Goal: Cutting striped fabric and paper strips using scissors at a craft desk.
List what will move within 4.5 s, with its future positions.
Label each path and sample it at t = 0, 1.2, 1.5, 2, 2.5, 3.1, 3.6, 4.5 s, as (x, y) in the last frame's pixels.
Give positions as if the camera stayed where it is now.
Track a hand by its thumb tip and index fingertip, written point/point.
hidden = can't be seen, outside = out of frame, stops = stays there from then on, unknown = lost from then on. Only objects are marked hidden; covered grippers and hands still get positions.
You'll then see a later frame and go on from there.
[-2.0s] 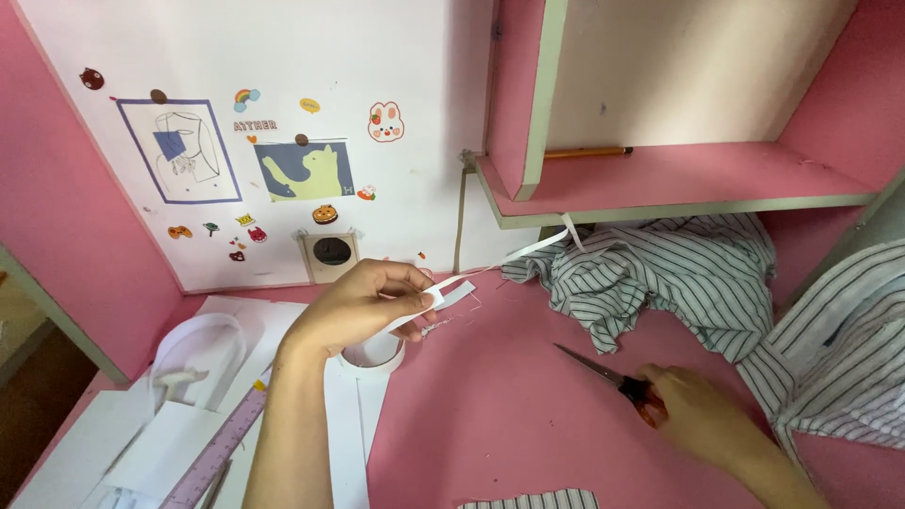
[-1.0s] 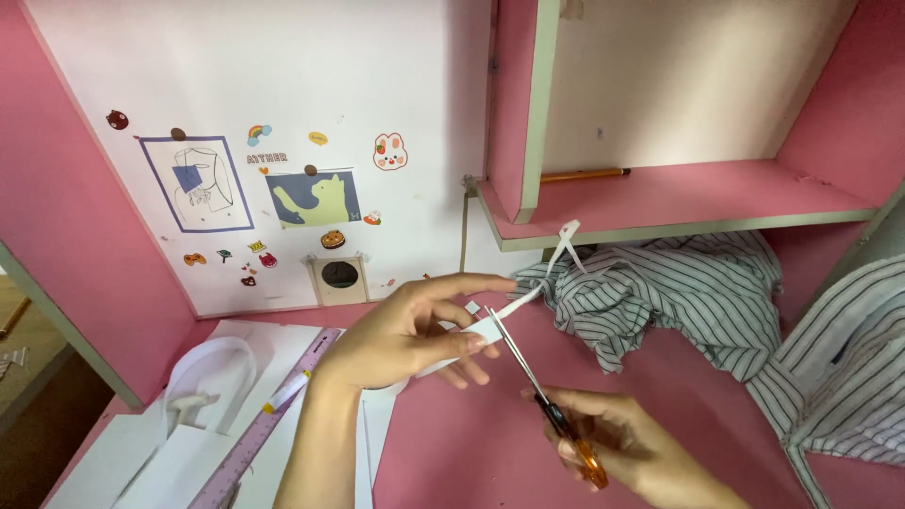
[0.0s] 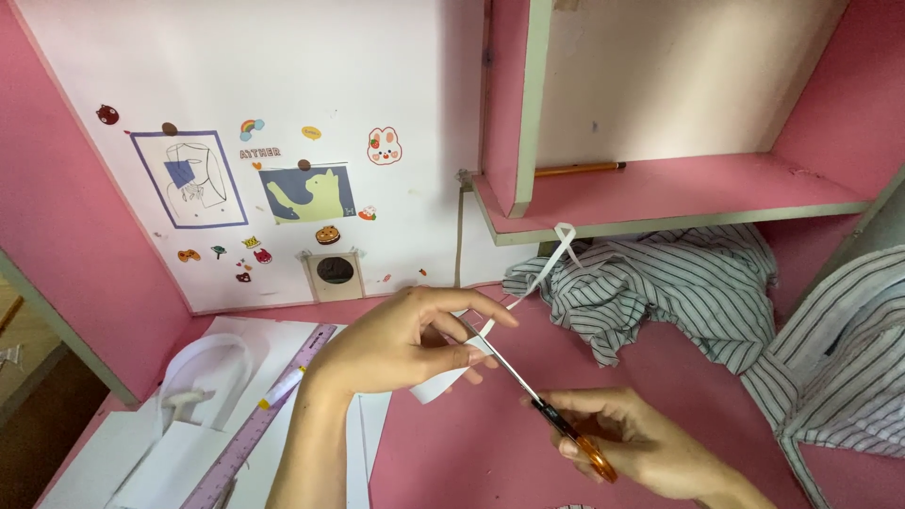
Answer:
orange-handled scissors: (544, 407) (604, 433) (569, 417) (543, 382) stops
white paper strip: (450, 370) (533, 334) (479, 301) (498, 293) (545, 325) (585, 297) (612, 287) (622, 268)
thin white tape strip: (543, 271) (567, 295) (530, 237) (523, 209) (519, 206) (538, 194) (548, 209) (566, 248)
left hand: (479, 356)/(511, 333) (544, 376)/(535, 387) (522, 330)/(511, 310) (548, 299)/(527, 272) (509, 275)/(492, 258) (541, 271)/(545, 273) (532, 266)/(540, 262) (584, 310)/(570, 312)
right hand: (554, 449)/(520, 397) (638, 471)/(580, 425) (596, 442)/(567, 424) (467, 389)/(457, 359) (566, 312)/(568, 316) (602, 258)/(585, 254) (611, 229)/(568, 231) (691, 212)/(664, 198)

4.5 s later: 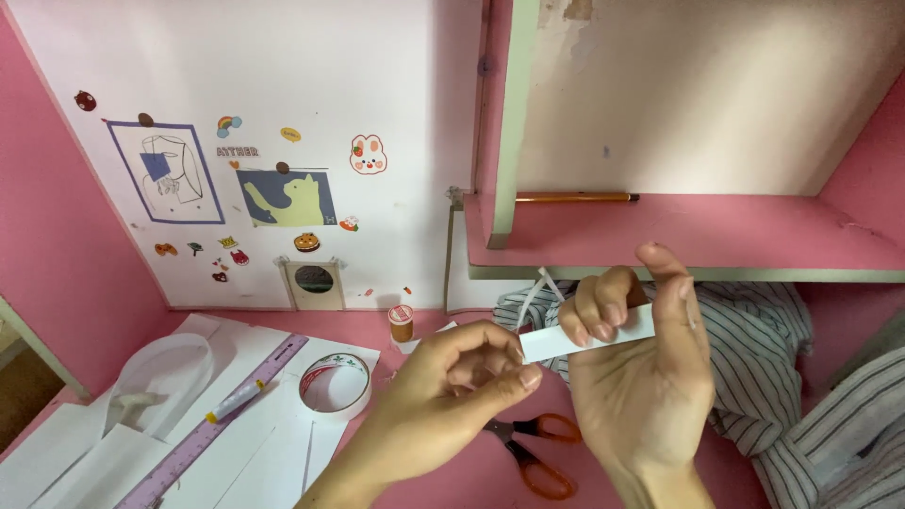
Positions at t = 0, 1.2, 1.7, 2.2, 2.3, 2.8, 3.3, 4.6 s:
white paper strip: (587, 334) (581, 366) (504, 389) (498, 407) (496, 409) (483, 404) (479, 407) (467, 418)
thin white tape strip: (530, 297) (523, 302) (532, 304) (523, 311) (523, 312) (520, 307) (520, 310) (524, 315)
left hand: (540, 375)/(527, 373) (524, 373)/(520, 371) (510, 345)/(522, 357) (511, 356)/(523, 375) (506, 357)/(515, 372) (502, 351)/(510, 369) (497, 350)/(505, 368) (485, 359)/(488, 384)
right hand: (673, 279)/(641, 257) (557, 322)/(554, 321) (522, 349)/(504, 339) (505, 359)/(480, 372) (506, 358)/(482, 377) (506, 358)/(474, 354) (506, 362)/(471, 363) (492, 351)/(506, 404)

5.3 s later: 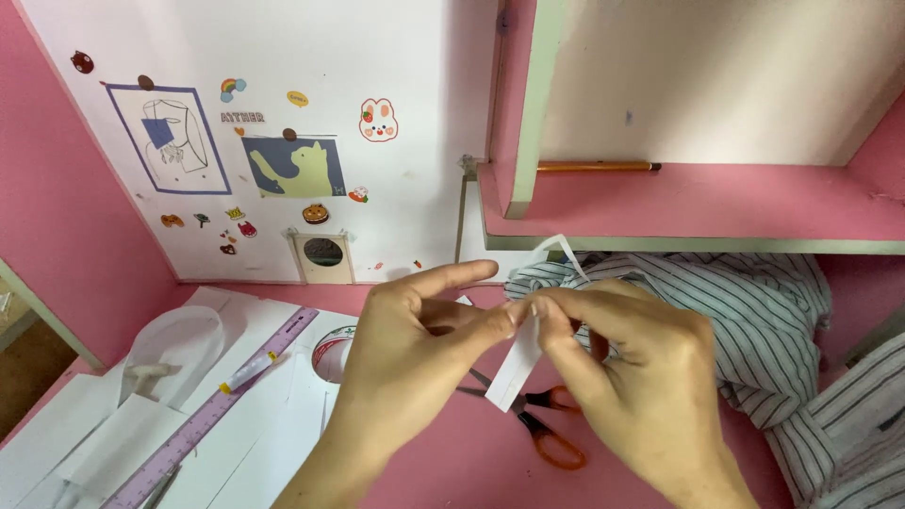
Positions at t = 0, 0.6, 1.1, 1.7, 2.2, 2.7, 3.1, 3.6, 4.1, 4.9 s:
white paper strip: (518, 361) (644, 320) (635, 277) (631, 247) (631, 247) (607, 239) (582, 244) (574, 238) (587, 217) (573, 243)
thin white tape strip: (542, 250) (589, 242) (611, 260) (581, 267) (590, 272) (607, 268) (587, 259) (595, 260) (613, 269) (588, 264)
left hand: (518, 307)/(505, 267) (630, 319)/(632, 269) (582, 278)/(586, 245) (575, 278)/(571, 259) (585, 281)/(585, 269) (595, 289)/(590, 300) (571, 264)/(556, 297) (583, 275)/(575, 308) (621, 311)/(598, 335) (573, 274)/(563, 310)
right hand: (546, 305)/(528, 310) (682, 261)/(653, 259) (702, 223)/(670, 227) (702, 208)/(659, 219) (696, 211)/(655, 220) (645, 221)/(613, 235) (647, 223)/(606, 234) (639, 225)/(604, 234) (634, 233)/(595, 237) (636, 232)/(600, 251)

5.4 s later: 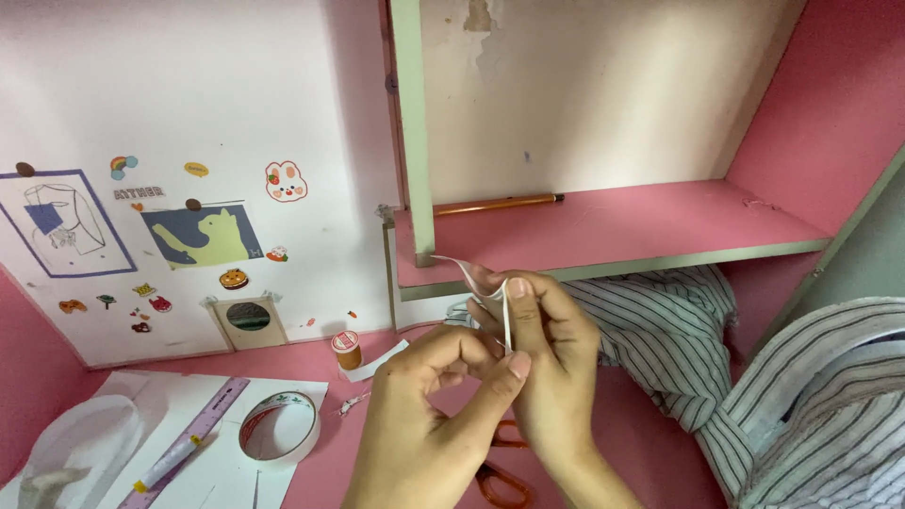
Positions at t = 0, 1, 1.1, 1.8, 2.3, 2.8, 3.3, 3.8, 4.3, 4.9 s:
white paper strip: (472, 279) (459, 289) (460, 290) (480, 313) (481, 315) (482, 315) (481, 317) (485, 316) (488, 310) (475, 308)
thin white tape strip: (508, 325) (490, 315) (490, 316) (484, 318) (484, 319) (480, 321) hidden hidden hidden hidden
left hand: (520, 362)/(501, 395) (474, 331)/(447, 374) (475, 332)/(455, 368) (474, 325)/(446, 374) (471, 327)/(446, 374) (471, 327)/(448, 371) (466, 324)/(436, 374) (466, 321)/(442, 357) (463, 315)/(452, 332) (464, 313)/(450, 338)
right hand: (516, 283)/(487, 296) (528, 283)/(500, 298) (530, 282)/(498, 297) (530, 282)/(500, 302) (534, 282)/(504, 291) (535, 285)/(501, 291) (531, 285)/(497, 294) (530, 285)/(498, 289) (532, 276)/(502, 288) (502, 293)/(491, 287)

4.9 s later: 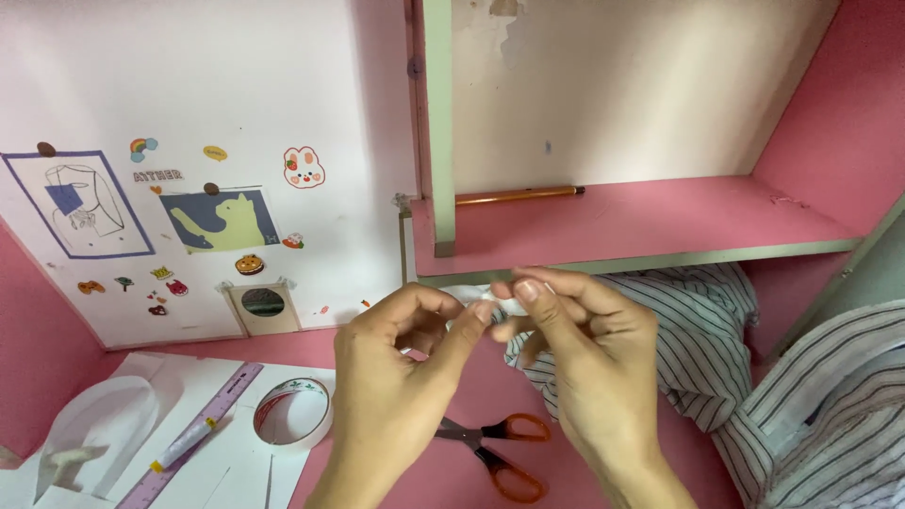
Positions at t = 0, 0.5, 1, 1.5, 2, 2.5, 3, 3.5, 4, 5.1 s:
white paper strip: (498, 301) (509, 305) (507, 307) (508, 295) (513, 282) (516, 285) (530, 286) stops
left hand: (486, 307)/(471, 331) (482, 310)/(479, 332) (482, 311)/(475, 342) (474, 309)/(474, 340) (467, 299)/(485, 303) (472, 309)/(439, 275) (480, 329)/(451, 283) (484, 325)/(456, 286) (464, 337)/(461, 292) (494, 321)/(492, 295)
right hand: (526, 287)/(514, 280) (542, 277)/(528, 263) (540, 278)/(526, 263) (505, 301)/(515, 250) (523, 282)/(510, 265) (534, 279)/(524, 262) (545, 272)/(533, 261) (552, 266)/(543, 259) (558, 264)/(545, 257) (554, 274)/(543, 258)

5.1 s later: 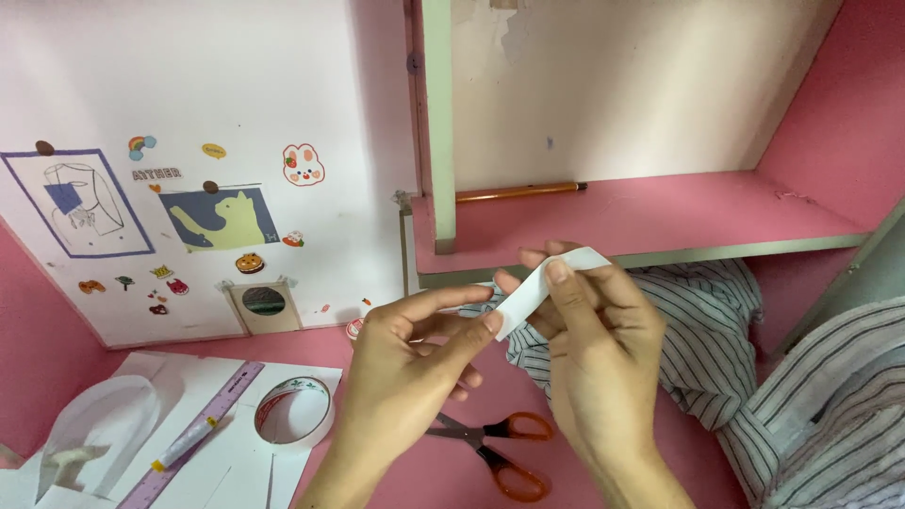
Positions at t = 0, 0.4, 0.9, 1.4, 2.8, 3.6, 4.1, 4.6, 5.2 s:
orange-handled scissors: (479, 437) (479, 437) (479, 437) (479, 437) (496, 466) (453, 422) (438, 422) (418, 410) (427, 449)
white paper strip: (539, 284) (517, 289) (532, 285) (512, 299) (365, 355) (364, 359) (364, 361) (358, 362) (360, 372)
thin white tape strip: hidden hidden hidden (465, 340) (469, 280) (468, 294) (466, 295) (466, 295) (485, 282)
left hand: (496, 318)/(494, 292) (487, 302)/(487, 314) (479, 319)/(488, 326) (462, 301)/(461, 281) (372, 361)/(392, 297) (388, 339)/(388, 361) (385, 343)/(398, 354) (381, 350)/(392, 361) (345, 378)/(312, 398)
right hand: (556, 271)/(545, 255) (522, 281)/(513, 276) (552, 266)/(543, 263) (527, 273)/(509, 260) (522, 485)/(513, 440) (483, 458)/(459, 415) (470, 460)/(442, 418) (442, 446)/(424, 431) (449, 481)/(426, 439)

